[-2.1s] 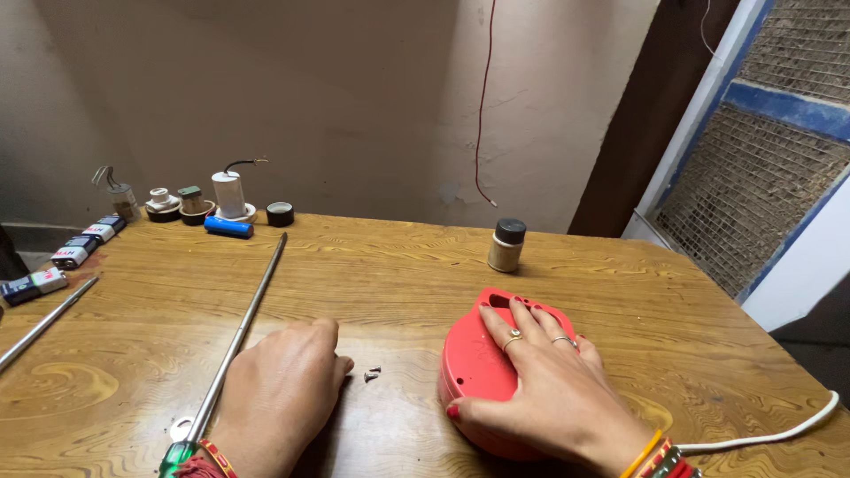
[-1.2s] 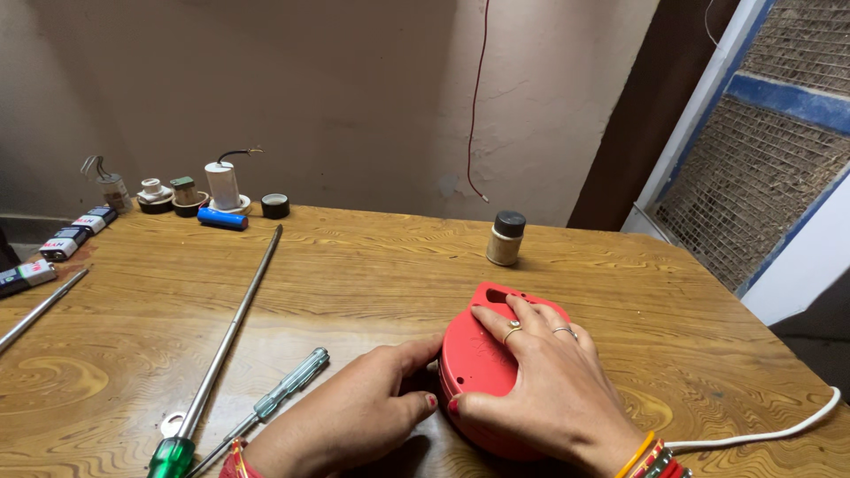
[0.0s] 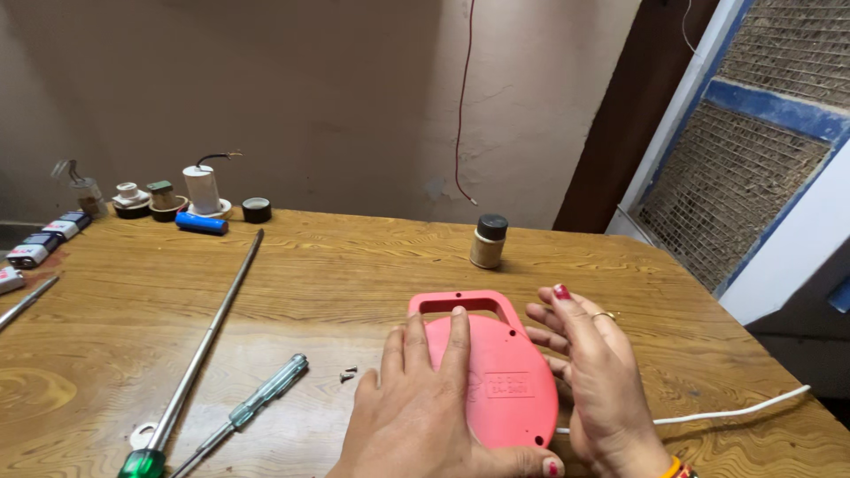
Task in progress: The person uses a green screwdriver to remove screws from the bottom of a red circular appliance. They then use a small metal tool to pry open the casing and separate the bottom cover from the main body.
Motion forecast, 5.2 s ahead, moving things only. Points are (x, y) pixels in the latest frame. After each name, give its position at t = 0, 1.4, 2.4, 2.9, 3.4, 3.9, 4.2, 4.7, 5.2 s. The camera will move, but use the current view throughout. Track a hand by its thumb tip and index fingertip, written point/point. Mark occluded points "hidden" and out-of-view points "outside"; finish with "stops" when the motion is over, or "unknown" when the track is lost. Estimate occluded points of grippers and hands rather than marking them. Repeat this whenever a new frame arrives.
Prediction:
red circular extension reel with white cord: (481, 385) (512, 375) (476, 380) (467, 377) (467, 377) (467, 377) (467, 377) (467, 377) (471, 367)
green-handled screwdriver: (7, 317) (7, 317) (7, 317) outside outside (305, 302) (383, 260) (221, 177) (271, 138)
left hand: (548, 475)/(442, 313) (497, 455)/(517, 329) (304, 340)/(279, 286) outside (3, 307)/(14, 293) (393, 331)/(407, 302) (310, 257)/(178, 181) (168, 155)/(199, 142) (274, 82)/(281, 96)
right hand: (567, 290)/(543, 295) (572, 288)/(489, 292) (537, 333)/(535, 312) (515, 313)/(535, 289) (522, 302)/(537, 268) (444, 332)/(442, 309) (471, 312)/(471, 297) (472, 313)/(478, 273) (448, 354)/(433, 319)

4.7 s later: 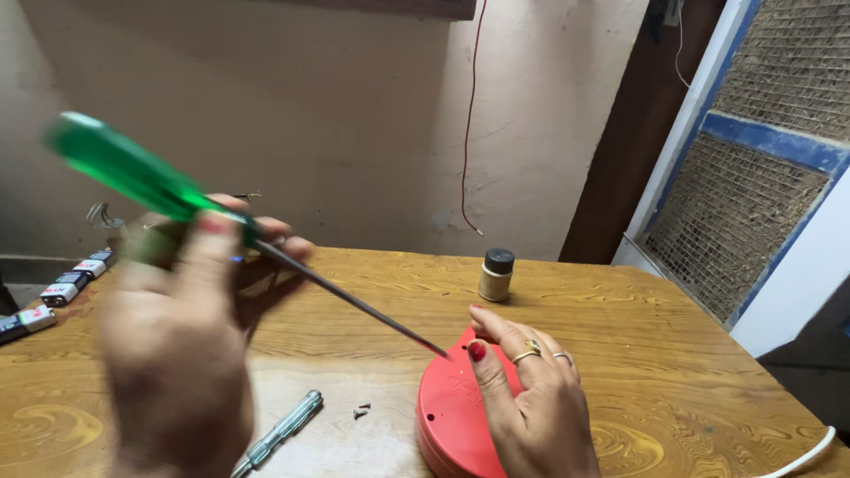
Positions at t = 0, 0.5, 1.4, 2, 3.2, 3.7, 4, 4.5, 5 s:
red circular extension reel with white cord: (478, 405) (477, 402) (481, 404) (485, 401) (497, 417) (490, 414) stops
green-handled screwdriver: (266, 250) (315, 234) (387, 253) (457, 239) (463, 265) (458, 255) (461, 249) (452, 249) (456, 261)
left hand: (210, 220)/(235, 206) (303, 162)/(307, 169) (389, 170)/(386, 171) (484, 205)/(441, 72) (476, 200)/(479, 182) (476, 199)/(466, 187) (486, 202)/(449, 201) (479, 202)/(477, 200) (467, 224)/(454, 223)
right hand: (476, 351)/(481, 311) (455, 390)/(440, 355) (452, 394)/(440, 358) (451, 395)/(438, 356) (427, 372)/(397, 374) (433, 371)/(406, 364) (436, 369)/(410, 367) (434, 373)/(406, 370) (428, 379)/(401, 374)

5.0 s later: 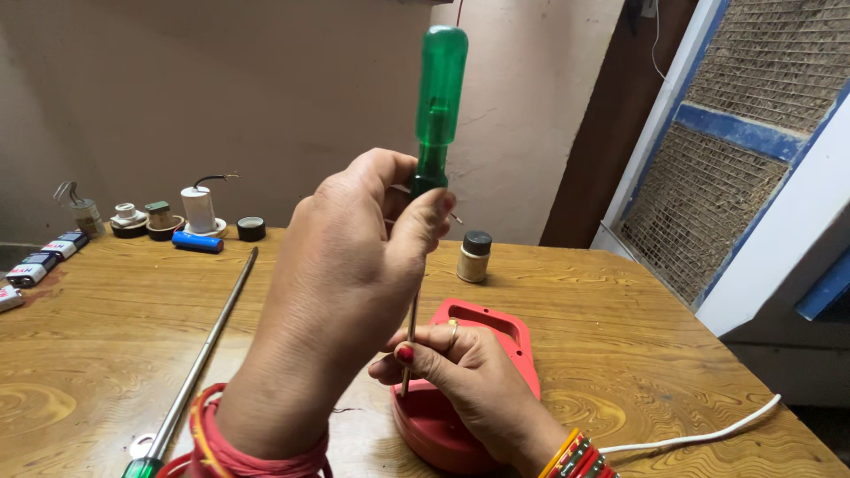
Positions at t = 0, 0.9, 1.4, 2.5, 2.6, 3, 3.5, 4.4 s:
red circular extension reel with white cord: (465, 386) (466, 388) (466, 387) (469, 388) (467, 388) (478, 388) (482, 385) (470, 385)
green-handled screwdriver: (422, 226) (424, 225) (432, 220) (426, 224) (429, 225) (427, 222) (448, 199) (448, 226)
left hand: (440, 194)/(428, 195) (439, 235)/(441, 242) (444, 226)/(430, 237) (442, 238)/(429, 245) (446, 236)/(429, 245) (469, 181)/(408, 150) (465, 78)/(467, 99) (469, 49)/(479, 162)
right hand: (405, 350)/(380, 347) (406, 354)/(380, 354) (407, 353)/(388, 361) (412, 348)/(387, 345) (409, 349)/(389, 346) (417, 354)/(412, 341) (415, 354)/(404, 349) (455, 313)/(416, 315)

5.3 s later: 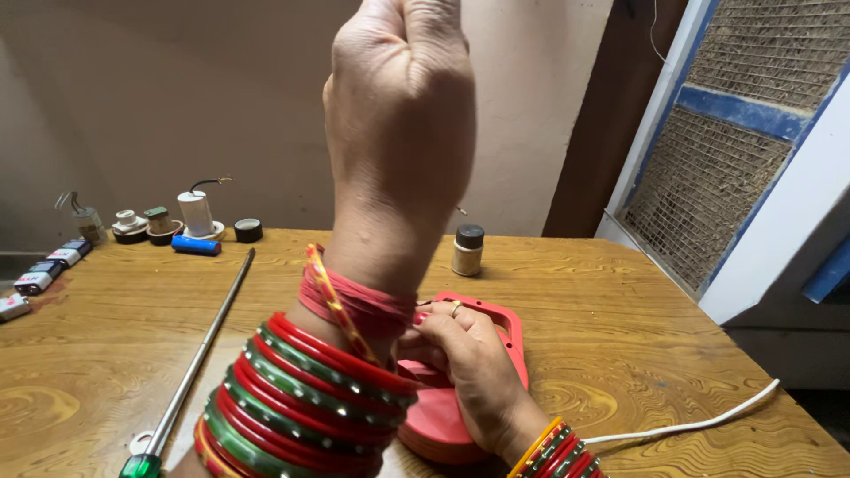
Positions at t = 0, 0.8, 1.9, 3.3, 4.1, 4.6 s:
left hand: outside/(454, 50) outside/(447, 9) outside/(448, 35) outside/(453, 82) outside/(482, 25) outside/(468, 17)
right hand: (429, 322)/(410, 334) (426, 313)/(401, 306) (423, 313)/(413, 324) (419, 316)/(399, 311) (414, 317)/(397, 312) (412, 317)/(390, 306)

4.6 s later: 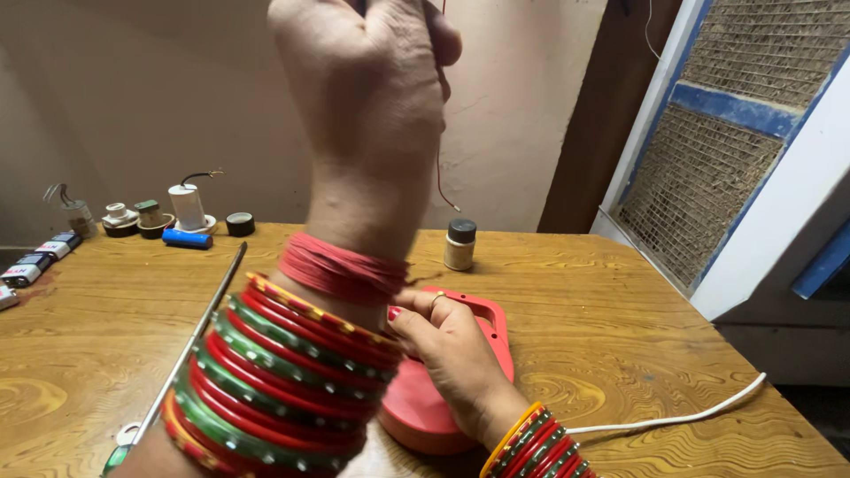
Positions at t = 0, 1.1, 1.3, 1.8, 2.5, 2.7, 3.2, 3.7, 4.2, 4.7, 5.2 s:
green-handled screwdriver: hidden (387, 220) (365, 217) (371, 268) (378, 272) (380, 273) (384, 218) (393, 252) (382, 248) (389, 247) (378, 230)
left hand: outside/(435, 11) (399, 3)/(412, 72) outside/(373, 55) outside/(401, 45) (404, 9)/(406, 18) outside/(436, 55) outside/(416, 55) (402, 6)/(439, 67) (370, 1)/(393, 47) (412, 9)/(423, 91) outside/(431, 34)

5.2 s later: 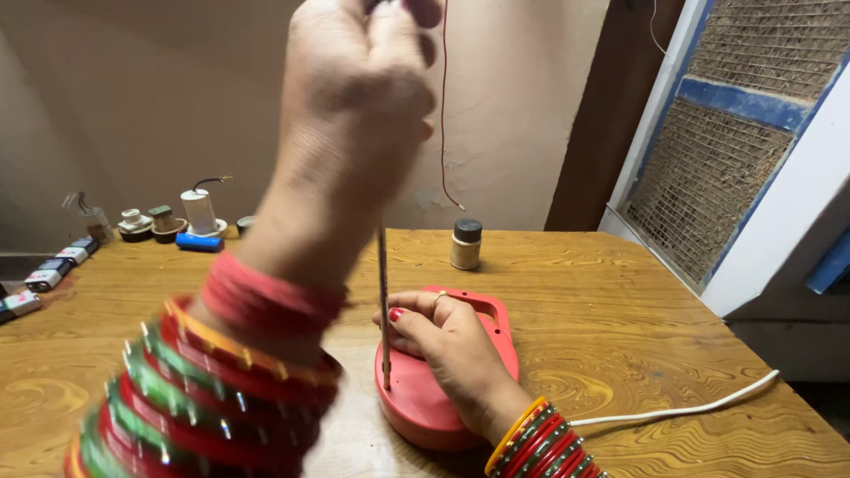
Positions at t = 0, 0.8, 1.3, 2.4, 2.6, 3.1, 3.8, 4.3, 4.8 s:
green-handled screwdriver: (381, 232) (396, 214) (396, 253) (375, 226) (386, 217) (383, 279) (395, 328) (402, 215) (394, 354)
left hand: (408, 1)/(431, 35) outside/(455, 36) outside/(444, 64) outside/(342, 58) outside/(414, 65) outside/(432, 26) (423, 12)/(439, 39) (427, 3)/(414, 67) outside/(451, 27)
right hand: (398, 309)/(382, 306) (401, 309)/(383, 307) (399, 309)/(380, 306) (401, 312)/(383, 305) (404, 309)/(388, 299) (402, 349)/(414, 307) stops

